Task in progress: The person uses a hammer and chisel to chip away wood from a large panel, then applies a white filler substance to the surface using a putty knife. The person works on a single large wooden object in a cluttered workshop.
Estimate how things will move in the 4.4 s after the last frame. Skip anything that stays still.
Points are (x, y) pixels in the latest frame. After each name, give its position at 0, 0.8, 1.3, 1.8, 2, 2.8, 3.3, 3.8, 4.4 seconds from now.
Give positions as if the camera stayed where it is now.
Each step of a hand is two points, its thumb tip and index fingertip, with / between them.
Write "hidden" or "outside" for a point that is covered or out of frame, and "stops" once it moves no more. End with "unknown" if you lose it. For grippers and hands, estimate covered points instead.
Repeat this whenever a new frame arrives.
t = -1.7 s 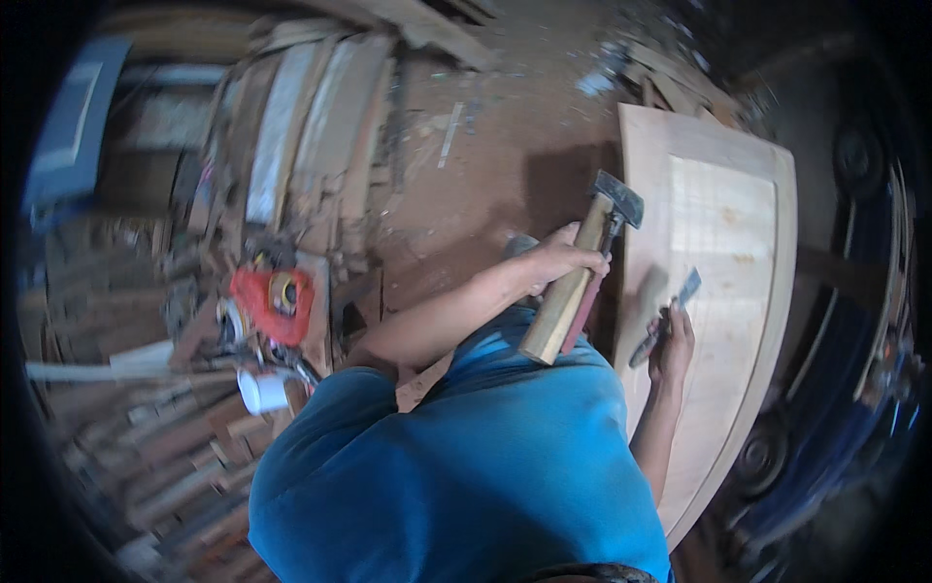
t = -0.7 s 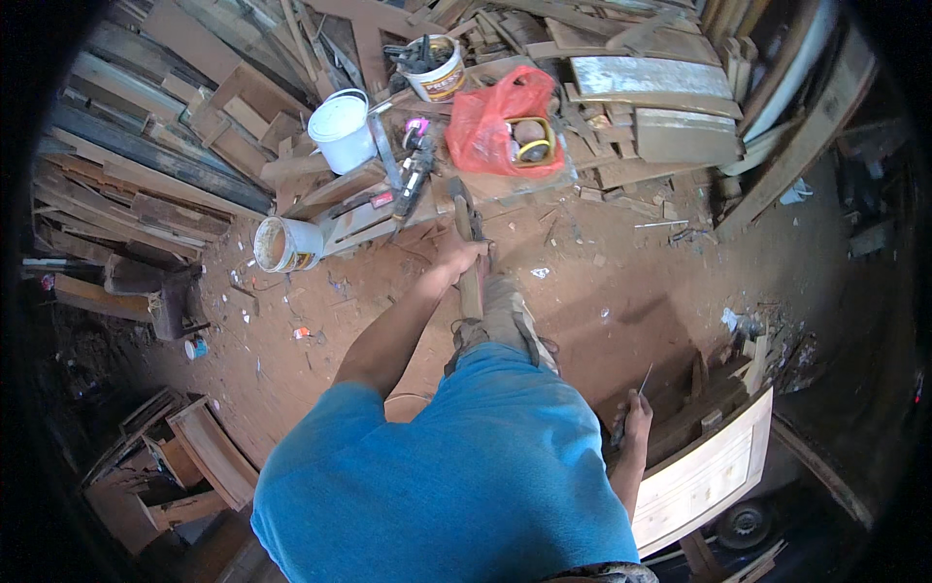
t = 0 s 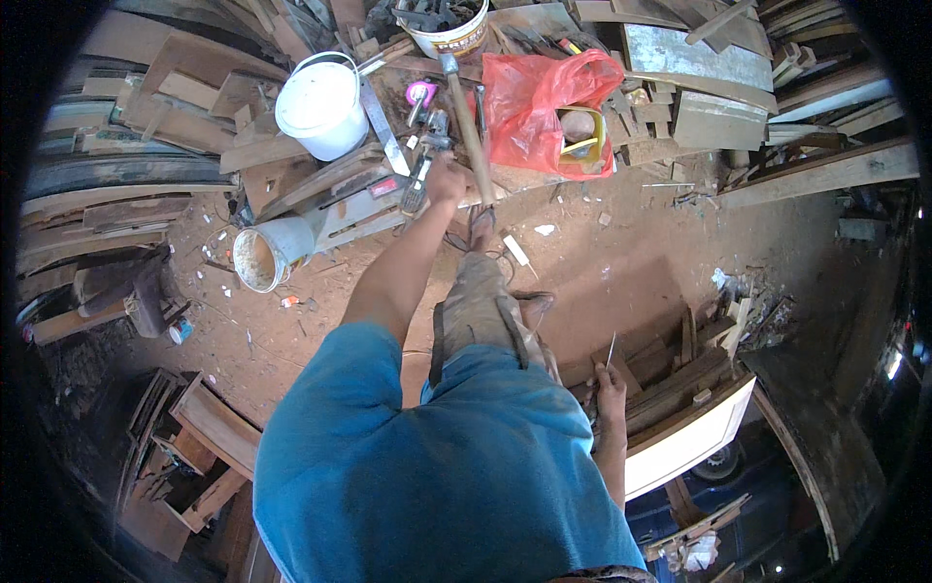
metal putty knife: (604, 370) (609, 353) (575, 255) (547, 252) (497, 217) (602, 247) (568, 301) (512, 294) (359, 220)
white filler bucket with red label: (326, 117) (326, 117) (326, 117) (326, 117) (326, 117) (326, 108) (328, 188) (367, 253) (339, 247)
round white bucket lid: (317, 99) (317, 99) (317, 99) (317, 99) (317, 99) (311, 89) (305, 184) (354, 252) (327, 250)
left hand: (462, 163)/(452, 156) (461, 189)/(463, 192) (278, 116)/(284, 130) (287, 110)/(289, 117) (288, 111)/(290, 121) (301, 103)/(319, 117) (293, 203)/(313, 220) (337, 265)/(347, 268) (316, 259)/(308, 251)
right hand: (600, 366)/(594, 365) (603, 347)/(600, 351) (561, 256)/(570, 251) (532, 253)/(543, 247) (495, 230)/(500, 223) (597, 260)/(603, 254) (558, 298)/(559, 288) (497, 297)/(500, 296) (353, 235)/(359, 223)

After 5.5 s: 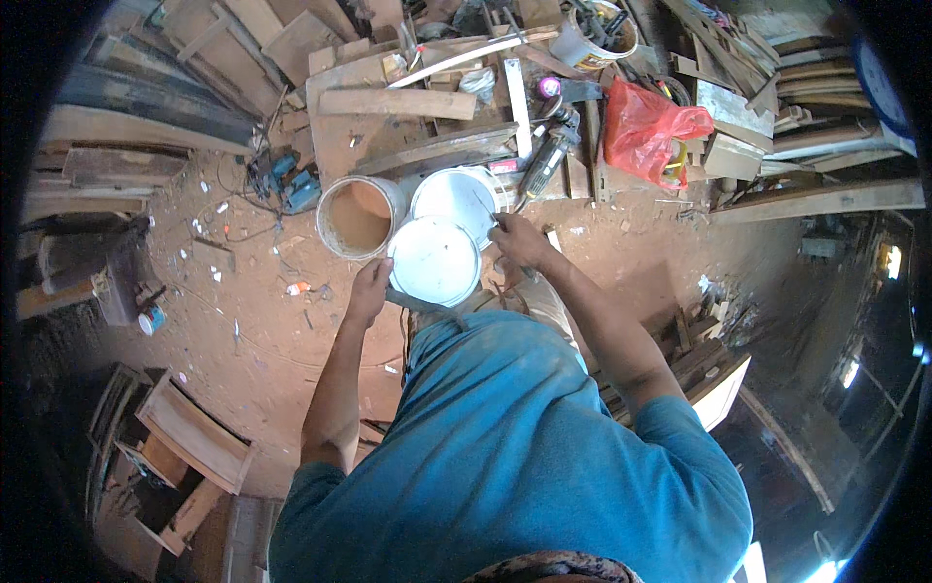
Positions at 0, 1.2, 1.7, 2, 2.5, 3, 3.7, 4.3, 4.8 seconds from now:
metal putty knife: (497, 222) (485, 206) (542, 216) (571, 216) (575, 208) (513, 220) (516, 205) (343, 92) (417, 104)
white filler bucket with red label: (456, 206) (456, 206) (456, 206) (456, 206) (456, 206) (456, 206) (463, 207) (306, 130) (314, 146)
round white bucket lid: (433, 262) (426, 263) (430, 246) (435, 224) (438, 211) (444, 213) (462, 206) (299, 134) (306, 149)
left hand: (389, 259)/(394, 272) (387, 270)/(387, 280) (389, 248)/(389, 249) (391, 222)/(391, 224) (397, 215)/(390, 221) (411, 221)/(395, 230) (429, 207)/(416, 230) (263, 159)/(271, 161) (278, 176)/(288, 182)
right hand: (484, 232)/(494, 224) (479, 219)/(480, 195) (544, 229)/(538, 222) (563, 215)/(580, 194) (565, 221)/(581, 202) (502, 226)/(514, 216) (497, 199)/(503, 202) (329, 107)/(341, 101) (414, 121)/(425, 101)

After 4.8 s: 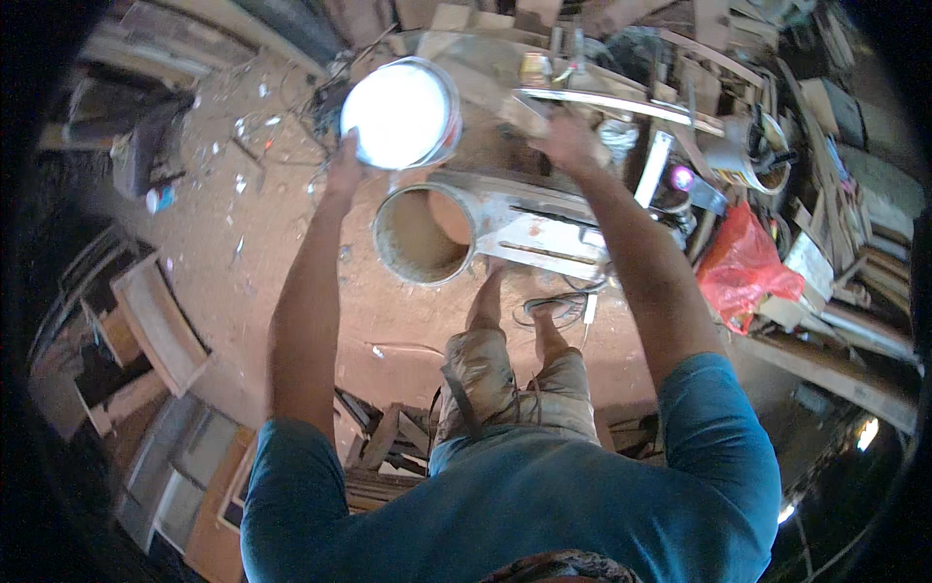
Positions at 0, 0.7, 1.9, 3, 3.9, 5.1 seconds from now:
metal putty knife: (542, 124) (623, 221) (665, 302) (663, 300) (683, 315) (634, 462)
round white bucket lid: (396, 115) (416, 111) stops
triangular wood scrap: (658, 281) (658, 281) (658, 281) (658, 281) (658, 281) (654, 457)
short flat wooden plank: (502, 102) (558, 102) (558, 102) (558, 102) (558, 102) hidden
left hand: (350, 131)/(358, 139) (406, 233)/(405, 212) (564, 268)/(557, 262) (655, 289)/(643, 277) (432, 241)/(412, 218) (670, 409)/(664, 403)
right hand: (531, 142)/(552, 124) (606, 228)/(624, 214) (653, 302)/(671, 307) (653, 301)/(671, 296) (670, 305)/(685, 307) (629, 461)/(638, 460)

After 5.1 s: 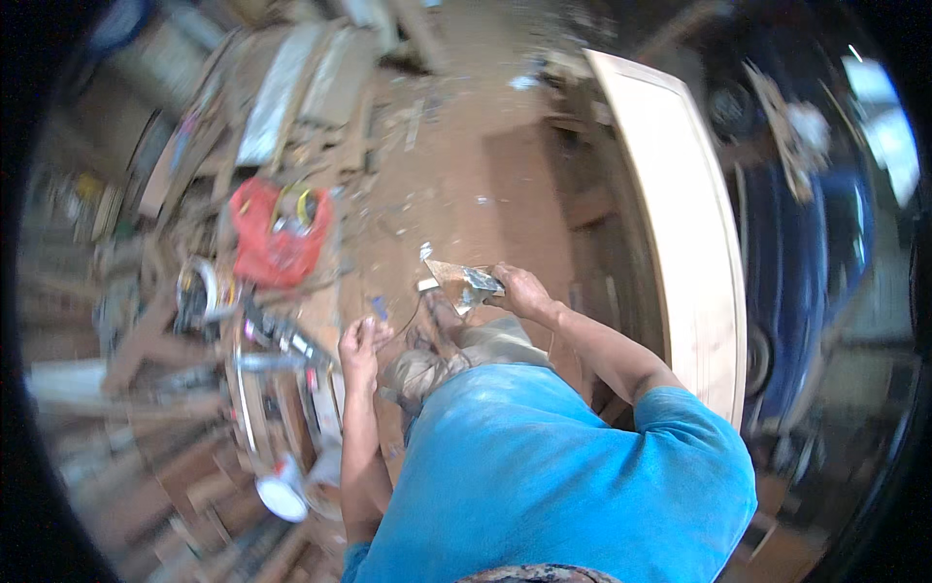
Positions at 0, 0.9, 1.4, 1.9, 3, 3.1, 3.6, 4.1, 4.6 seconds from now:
metal putty knife: (492, 286) (671, 253) (682, 270) (681, 267) (677, 251) (675, 252) (673, 264) stops
triangular wood scrap: (457, 283) (654, 236) (668, 240) (664, 252) stops
left hand: (369, 322)/(375, 321) (597, 231)/(589, 226) (668, 215)/(662, 210) (666, 230)/(661, 221) stops
right hand: (488, 297)/(489, 280) (669, 263)/(676, 256) (680, 281)/(685, 266) (680, 275)/(677, 259) (679, 262)/(676, 250) (676, 259)/(672, 249) (673, 274)/(673, 262) (667, 266)/(669, 258) (665, 268)/(667, 258)

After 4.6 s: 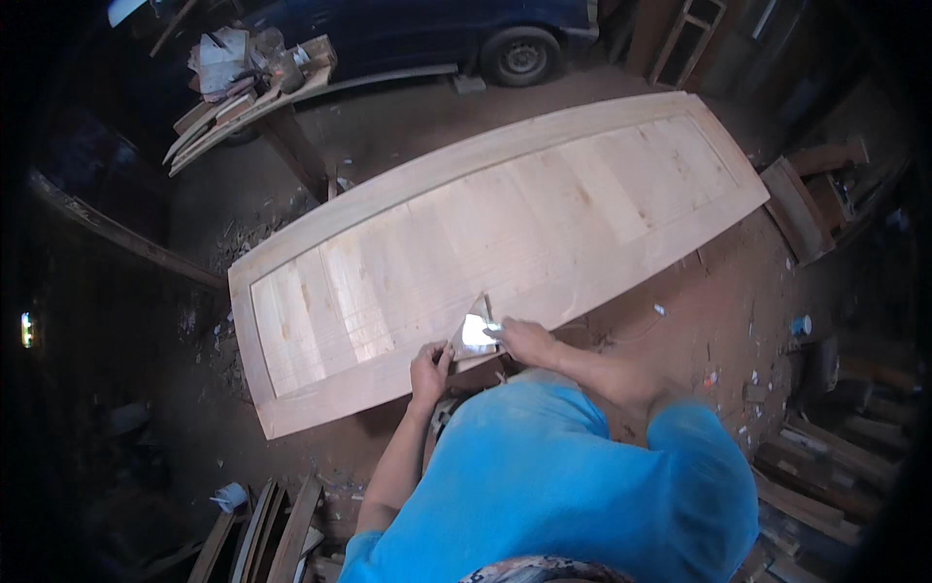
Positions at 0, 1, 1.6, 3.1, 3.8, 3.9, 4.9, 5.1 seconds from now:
metal putty knife: (497, 334) (517, 333) (497, 336) (497, 340) (498, 340) (500, 339) (495, 335) (505, 344)
left hand: (450, 351)/(446, 346) (452, 345)/(447, 336) (468, 358)/(449, 336) stops
right hand: (507, 345)/(491, 337) (531, 343)/(516, 330) (513, 344)/(497, 333) (494, 353)/(490, 334) (499, 351)/(496, 337) (500, 349)/(498, 336) (484, 341)/(484, 324) (503, 360)/(501, 340)

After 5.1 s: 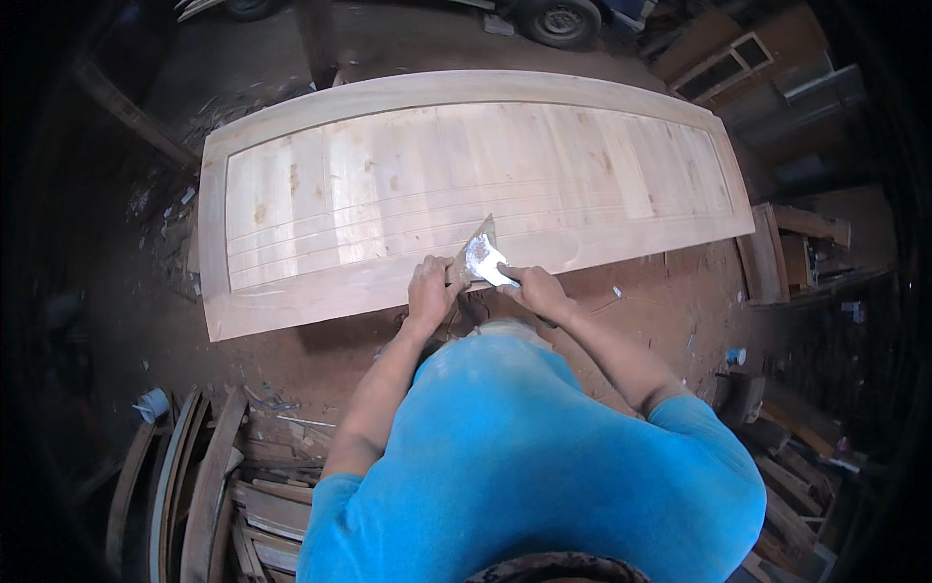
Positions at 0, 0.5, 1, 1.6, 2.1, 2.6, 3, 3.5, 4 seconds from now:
metal putty knife: (505, 277) (499, 275) (507, 273) (492, 279) (509, 244) (522, 298) (482, 310) (426, 370) (309, 331)
triangular wood scrap: (478, 255) (477, 253) (476, 254) (474, 256) (476, 257) (468, 261) (445, 265) (405, 288) (287, 268)
left hand: (465, 286)/(450, 265) (464, 281)/(450, 261) (465, 283)/(448, 263) (462, 284)/(451, 264) (457, 284)/(450, 262) (449, 288)/(440, 265) (430, 283)/(435, 280) (394, 338)/(397, 315) (283, 318)/(287, 291)
right hand: (501, 293)/(501, 272) (494, 284)/(497, 271) (496, 282)/(498, 264) (471, 281)/(484, 274) (488, 252)/(499, 249) (498, 288)/(502, 293) (484, 289)/(469, 297) (423, 346)/(411, 359) (305, 304)/(296, 320)

